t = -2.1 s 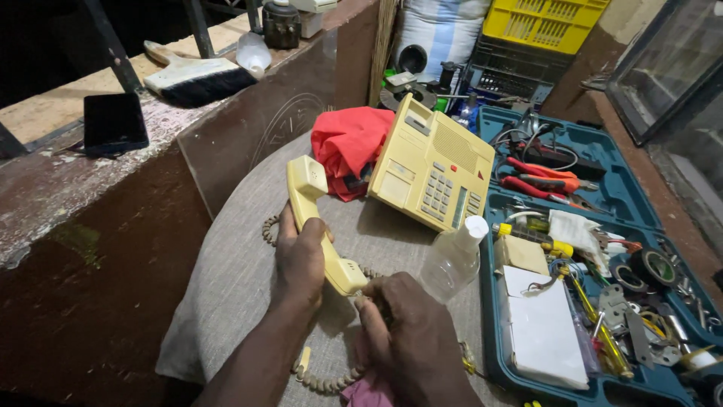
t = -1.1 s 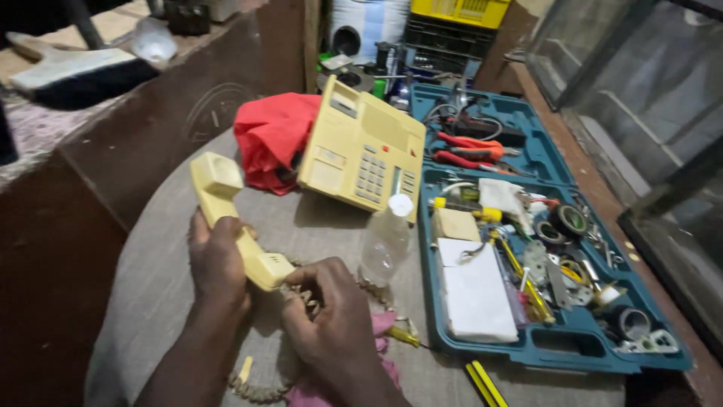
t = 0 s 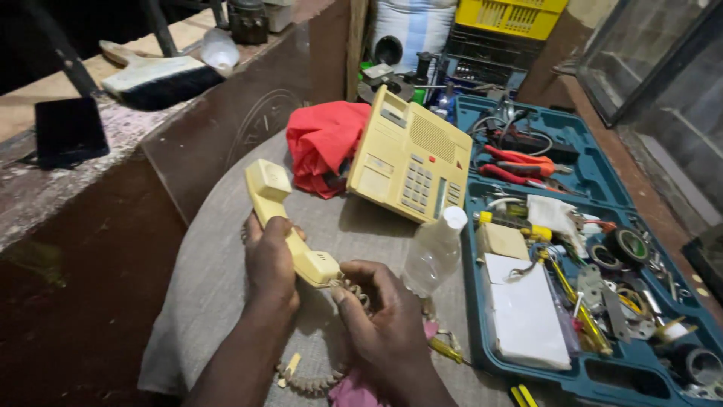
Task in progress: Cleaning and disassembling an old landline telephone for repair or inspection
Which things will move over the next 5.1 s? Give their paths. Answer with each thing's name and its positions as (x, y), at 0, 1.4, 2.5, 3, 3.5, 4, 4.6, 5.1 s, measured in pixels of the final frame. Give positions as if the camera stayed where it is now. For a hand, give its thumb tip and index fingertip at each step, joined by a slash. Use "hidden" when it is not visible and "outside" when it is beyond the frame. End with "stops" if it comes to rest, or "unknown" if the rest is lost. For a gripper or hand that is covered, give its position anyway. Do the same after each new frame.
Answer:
cream telephone handset: (285, 226) (291, 226) (297, 232) (303, 235) (299, 237) (307, 232) (326, 255) (333, 253)
coiled handset cord: (311, 386) (309, 370) (303, 372) (312, 374) (311, 378) (296, 382) (236, 280) (236, 280)
left hand: (286, 226)/(283, 220) (289, 225)/(288, 216) (296, 227)/(294, 223) (303, 229)/(302, 223) (302, 230)/(301, 227) (302, 223)/(320, 228) (322, 254)/(332, 262) (325, 311)/(336, 270)
right hand: (338, 292)/(345, 269) (344, 289)/(346, 264) (338, 292)/(346, 277) (343, 298)/(349, 278) (344, 293)/(340, 283) (355, 296)/(341, 292) (340, 299)/(346, 248) (363, 293)/(355, 248)

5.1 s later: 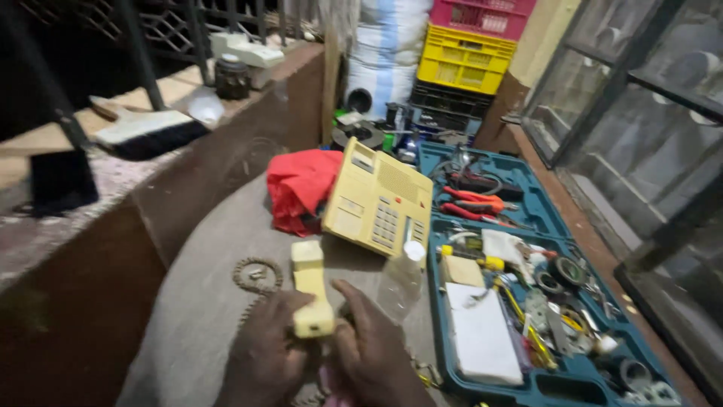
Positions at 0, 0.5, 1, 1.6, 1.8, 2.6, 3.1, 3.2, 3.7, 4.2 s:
cream telephone handset: (311, 288) (301, 249) stops
black smartphone: (62, 181) (62, 181) (62, 164) (39, 143) (68, 163) (328, 293) (327, 297) (320, 301) (332, 298) (330, 301)
left hand: (304, 346)/(313, 305) (237, 312)/(253, 271) (98, 179)/(37, 171) (10, 121)/outside (80, 143)/(65, 156) (285, 273)/(306, 280) (275, 272)/(288, 267) (273, 270)/(271, 303) (311, 316)/(320, 268) (292, 291)/(318, 269)
right hand: (339, 325)/(331, 283) (351, 306)/(361, 271) (350, 317)/(344, 301) (362, 311)/(351, 297) (323, 324)/(340, 300) (305, 323)/(357, 266) (304, 335)/(361, 267) (305, 338)/(357, 269) (313, 332)/(369, 267) (329, 327)/(360, 271)

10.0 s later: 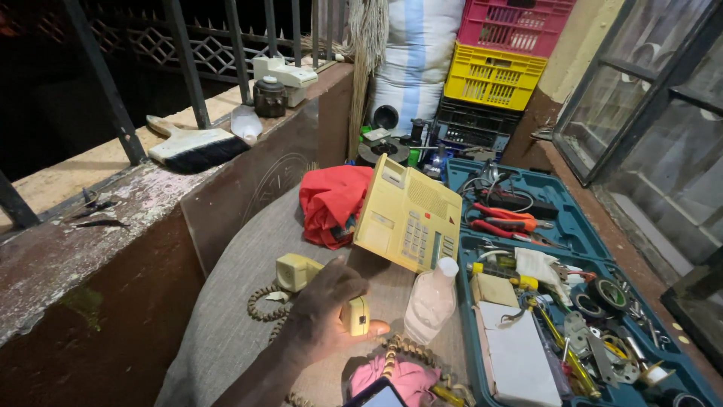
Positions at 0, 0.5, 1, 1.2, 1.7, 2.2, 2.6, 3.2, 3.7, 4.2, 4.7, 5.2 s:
coiled handset cord: (277, 328) (277, 328) outside outside outside (278, 334) stops
left hand: (386, 333)/(365, 295) (384, 329)/(364, 297) (381, 323)/(364, 294) (383, 322)/(365, 294) (382, 318)/(366, 300) (381, 323)/(368, 299) (377, 321)/(366, 300) (380, 337)/(377, 318) (376, 328)/(371, 311) (375, 324)/(369, 306) (383, 318)/(369, 301) (382, 321)/(373, 300)

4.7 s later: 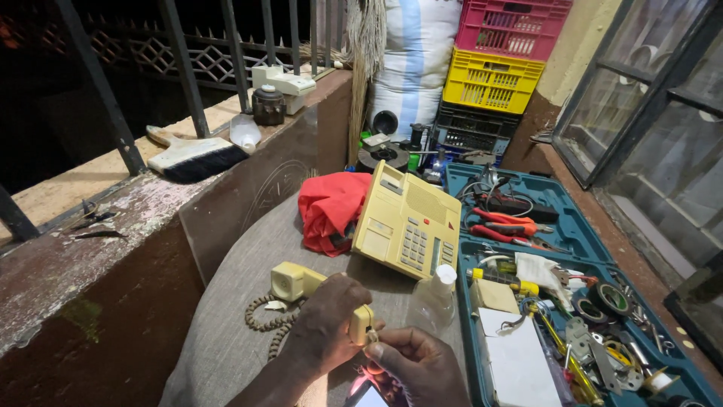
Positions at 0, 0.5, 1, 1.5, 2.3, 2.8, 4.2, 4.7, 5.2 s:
coiled handset cord: (277, 337) (276, 338) outside outside outside outside outside outside (284, 385)
black smartphone: (369, 398) (369, 398) (369, 398) (369, 398) (369, 398) (369, 398) (369, 398) (420, 400) (433, 396)
left hand: (382, 320)/(367, 304) (381, 323)/(371, 302) (375, 320)/(365, 302) (370, 324)/(365, 301) (369, 323)/(368, 302) (370, 325)/(369, 303) (370, 333)/(373, 303) (344, 323)/(360, 293) (389, 404)/(373, 341)
right hand: (369, 348)/(370, 343) (374, 345)/(371, 335) (384, 348)/(382, 334) (385, 343)/(384, 332) (378, 345)/(378, 338) (377, 343)/(375, 338) (422, 391)/(419, 396) (421, 389)/(418, 364) outside/(450, 383)

